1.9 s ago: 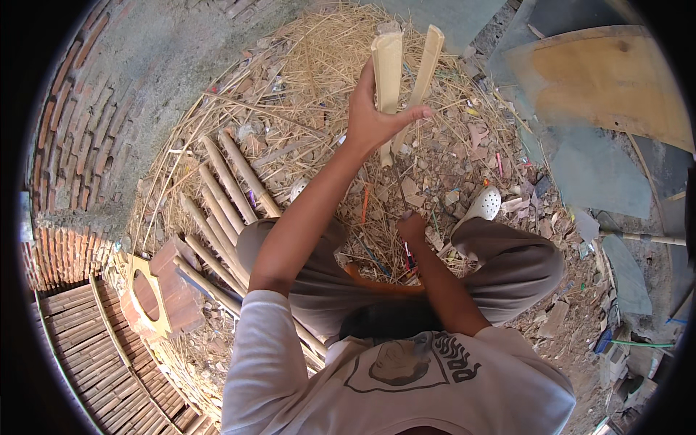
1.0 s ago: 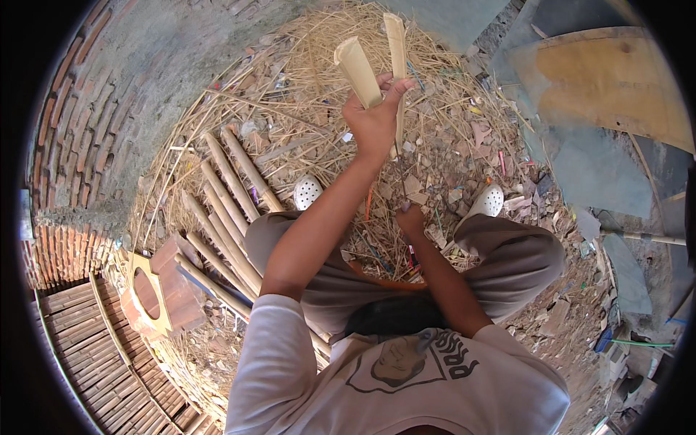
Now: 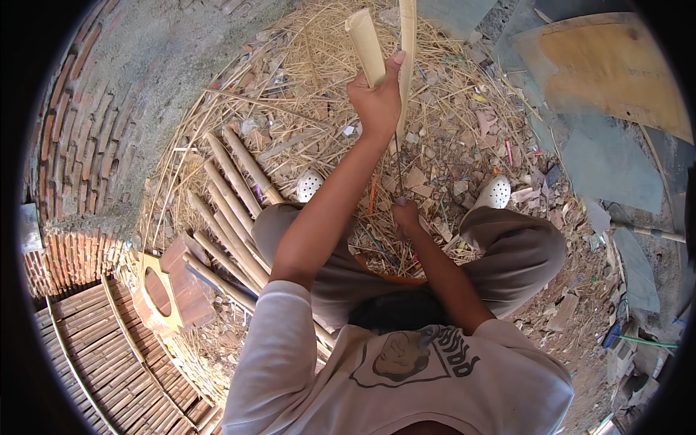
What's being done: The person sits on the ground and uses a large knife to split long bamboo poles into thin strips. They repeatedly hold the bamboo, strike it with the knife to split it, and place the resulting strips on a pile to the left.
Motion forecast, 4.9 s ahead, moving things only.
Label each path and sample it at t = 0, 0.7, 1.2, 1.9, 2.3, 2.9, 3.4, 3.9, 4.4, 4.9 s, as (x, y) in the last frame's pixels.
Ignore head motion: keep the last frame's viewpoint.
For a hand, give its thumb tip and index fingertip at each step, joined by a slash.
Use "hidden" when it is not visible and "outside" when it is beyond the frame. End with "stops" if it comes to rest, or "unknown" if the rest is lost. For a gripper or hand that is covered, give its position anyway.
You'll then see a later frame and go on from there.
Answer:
large knife: (399, 174) (388, 177) (369, 164) (374, 154) (377, 152) (390, 144) (389, 139) (382, 154) (378, 163) (378, 166)
wide split bamboo piece: (374, 74) (348, 96) (288, 131) (317, 91) (324, 84) (395, 59) (389, 59) (383, 67) (344, 85) (349, 78)
thin bamboo strip: (407, 60) (374, 78) (292, 117) (324, 77) (331, 67) (417, 56) (408, 46) (412, 60) (372, 78) (382, 78)
round bamboo pole: hidden hidden hidden (458, 324) (458, 324) (527, 206) (480, 172) (473, 174) (470, 181) (467, 189)
left hand: (402, 57)/(401, 70) (384, 166)/(348, 160) (367, 212)/(363, 203) (365, 191)/(360, 188) (364, 188)/(358, 184) (368, 178)/(363, 169) (364, 173)/(359, 169) (359, 183)/(355, 174) (359, 190)/(354, 183) (363, 193)/(356, 185)
right hand: (391, 208)/(396, 212) (373, 207)/(376, 207) (362, 220)/(359, 212) (479, 317)/(487, 318) (444, 300)/(456, 298) (495, 273)/(504, 266) (491, 244)/(494, 234) stops

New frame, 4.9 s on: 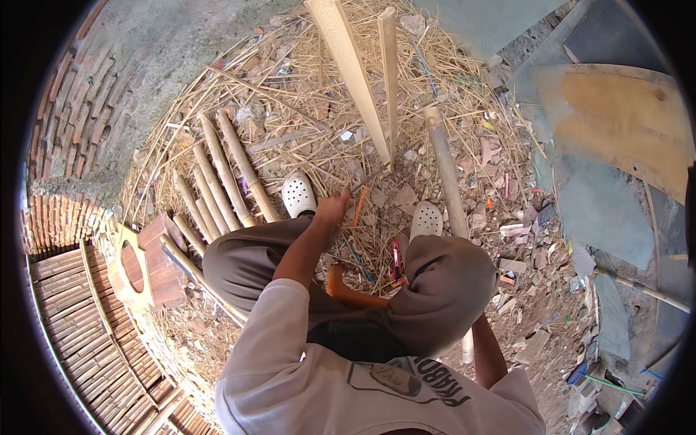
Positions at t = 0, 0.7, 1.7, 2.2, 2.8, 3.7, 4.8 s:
large knife: (370, 178) (370, 180) (370, 176) (371, 175) (382, 170) (375, 178) (384, 177)
wide split bamboo piece: (356, 82) (356, 94) (333, 103) (347, 89) (422, 67) (420, 75) (378, 75)
thin bamboo strip: (390, 87) (402, 102) (368, 110) (381, 87) (453, 79) (449, 71) (400, 70)
round bamboo pole: (457, 217) (506, 190) (506, 173) (466, 204) (503, 171) (472, 214) (452, 211)
left hand: (350, 203)/(344, 194) (347, 205)/(344, 198) (348, 202)/(346, 193) (347, 198)/(348, 188) (358, 192)/(360, 184) (353, 202)/(351, 191) (358, 202)/(355, 195)
right hand: (471, 275)/(477, 267) (470, 273)/(477, 264) (477, 264)/(481, 255) (468, 269)/(474, 261) (475, 257)/(480, 249) (466, 267)/(470, 261) (467, 262)/(472, 256)

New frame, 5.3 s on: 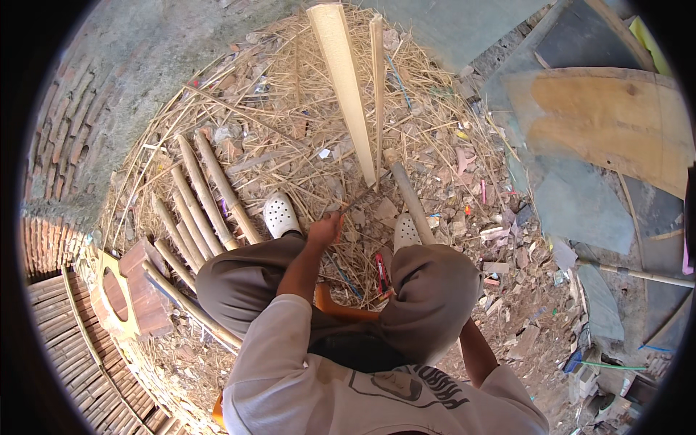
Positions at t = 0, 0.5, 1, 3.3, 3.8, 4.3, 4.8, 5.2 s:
large knife: (362, 195) (362, 197) (362, 198) (330, 157) (462, 154) (449, 155) (421, 155) (356, 197)
wide split bamboo piece: (349, 98) (339, 105) (355, 100) (315, 144) (315, 144) (321, 144) (382, 231) (372, 265)
thin bamboo strip: (378, 98) (368, 106) (389, 103) (331, 129) (329, 107) (328, 94) (289, 115) (260, 167)
round bamboo pole: (431, 244) (432, 242) (443, 227) (493, 327) stops
left hand: (337, 222)/(335, 213) (338, 223)/(337, 214) (340, 224)/(338, 217) (352, 217)/(342, 199) (376, 141)/(359, 145) (354, 127)/(362, 130) (294, 140)/(323, 175) (288, 214)/(317, 250)
right hand: (453, 274)/(456, 270) (455, 276)/(459, 272) (457, 278)/(460, 275) (354, 273)/(343, 247) (416, 224)/(419, 229) (414, 222)/(417, 232) (400, 207)/(391, 218) (356, 225)/(343, 229)

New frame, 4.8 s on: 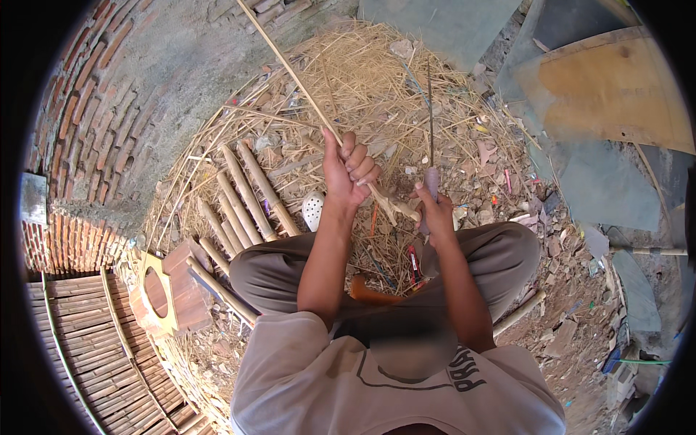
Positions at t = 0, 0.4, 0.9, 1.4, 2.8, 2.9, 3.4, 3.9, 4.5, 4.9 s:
large knife: (431, 139) (381, 182) (426, 155) (461, 128) (428, 132) (436, 119) (459, 110) (494, 156) (477, 159) (442, 157)
wide split bamboo piece: (405, 210) (400, 246) (399, 187) (426, 156) (404, 168) (401, 156) (350, 120) (384, 61) (417, 141) (413, 145)
thin bamboo strip: (315, 109) (294, 146) (159, 201) (194, 272) (246, 320) (246, 320) hidden hidden hidden hidden
left hand: (321, 130)/(345, 154) (318, 187)/(342, 215) (193, 244)/(227, 261) (233, 307)/(250, 317) (289, 330)/(272, 339) (265, 305)/(252, 307) outside/(269, 4) (389, 68)/(406, 77) (429, 126)/(433, 135) (423, 131)/(430, 137)
right hand: (417, 185)/(412, 198) (381, 207)/(371, 213) (404, 205)/(405, 200) (431, 198)/(436, 184) (415, 210)/(423, 193) (415, 218)/(423, 194) (398, 264)/(408, 244) (460, 261)/(467, 257) (447, 287)/(452, 286) (438, 293)/(447, 293)

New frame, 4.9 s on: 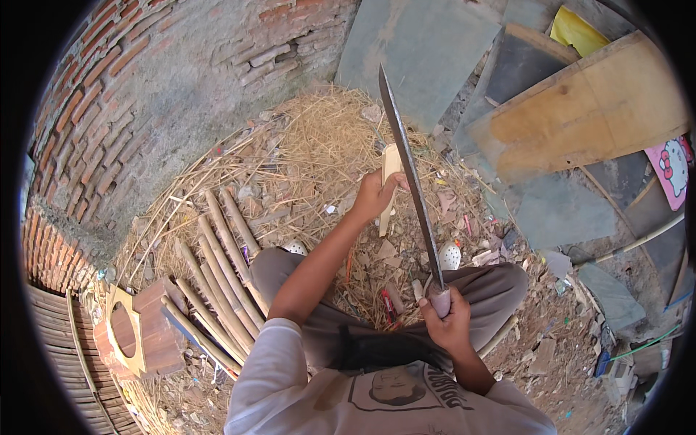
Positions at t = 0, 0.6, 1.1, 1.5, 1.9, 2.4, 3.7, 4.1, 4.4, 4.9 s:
large knife: (415, 190) (414, 198) (414, 198) (452, 178) (420, 199) (421, 197) (431, 202) (435, 192) (432, 195) (424, 202)
left hand: (399, 175)/(403, 181) (396, 173)/(403, 180) (398, 173)/(403, 178) (400, 173)/(405, 177) (400, 174)/(405, 177) (401, 173)/(407, 176) (486, 163)/(490, 85) (607, 138)/(563, 13) (529, 88)/(485, 22) (501, 79)/(472, 43)
right hand: (423, 300)/(430, 299) (424, 295)/(432, 294) (427, 295)/(436, 295) (432, 297)/(442, 293) (430, 298)/(436, 297) (431, 294)/(440, 290) (442, 292)/(448, 287) (451, 294)/(456, 285) stops

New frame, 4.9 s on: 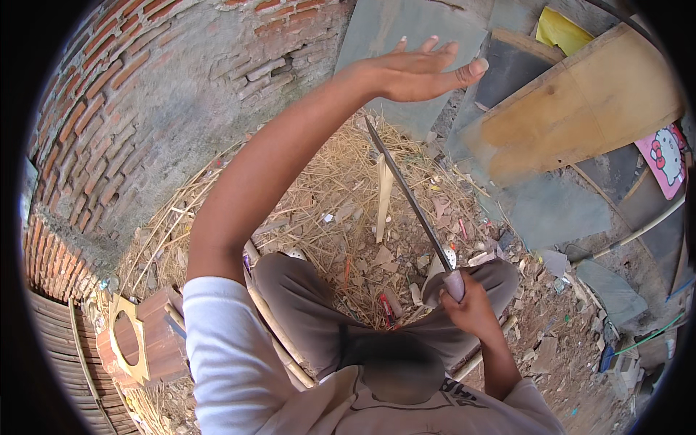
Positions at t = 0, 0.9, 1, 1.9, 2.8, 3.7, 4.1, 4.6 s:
large knife: (413, 204) (402, 234) (397, 227) (395, 235) (395, 227) (385, 257) (385, 252) (379, 263)
wide split bamboo piece: (384, 196) (378, 209) (376, 205) (378, 189) (383, 187) (362, 191) (366, 192) (371, 179)
left hand: (472, 85)/(450, 53) (406, 216)/(402, 130) (405, 214)/(395, 118) (394, 151)/(380, 136) (402, 146)/(386, 144) (375, 148)/(361, 143) (383, 150)/(369, 142) (380, 142)/(366, 140)
right hand: (444, 294)/(449, 284) (424, 298)/(430, 291) (419, 304)/(423, 298) (411, 296)/(415, 292) (407, 295)/(409, 290) (391, 291)/(399, 293) (386, 293)/(392, 295) (380, 289)/(389, 290)

